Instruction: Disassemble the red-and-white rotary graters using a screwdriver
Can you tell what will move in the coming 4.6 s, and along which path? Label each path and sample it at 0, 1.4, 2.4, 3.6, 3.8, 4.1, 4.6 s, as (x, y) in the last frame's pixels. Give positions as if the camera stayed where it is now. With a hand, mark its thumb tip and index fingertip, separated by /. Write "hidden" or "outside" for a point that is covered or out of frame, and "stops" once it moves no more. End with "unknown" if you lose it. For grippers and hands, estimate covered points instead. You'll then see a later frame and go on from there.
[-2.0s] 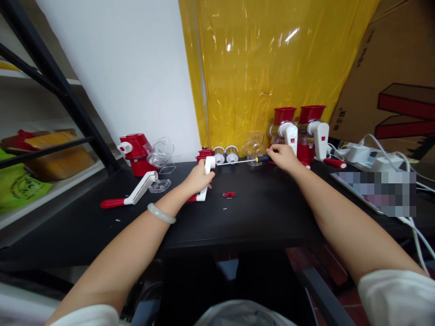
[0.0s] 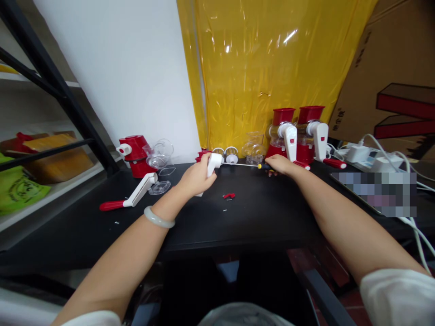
black and yellow screwdriver: (258, 167) (255, 164) (256, 157) (254, 164) (255, 158) (255, 156) (256, 169)
left hand: (213, 174)/(211, 157) (210, 174)/(210, 160) (211, 174)/(211, 166) (209, 174)/(209, 164) (209, 174)/(209, 162) (209, 173)/(209, 163) (210, 173)/(210, 156)
right hand: (263, 161)/(266, 170) (261, 159)/(265, 170) (267, 148)/(271, 153) (262, 154)/(267, 166) (266, 148)/(270, 158) (266, 147)/(270, 152) (259, 159)/(265, 177)

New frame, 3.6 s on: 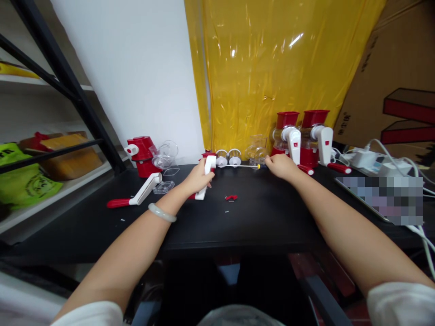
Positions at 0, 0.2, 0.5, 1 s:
right hand: (265, 157)/(270, 169) (269, 151)/(273, 161) (269, 150)/(273, 155) (262, 162)/(268, 179)

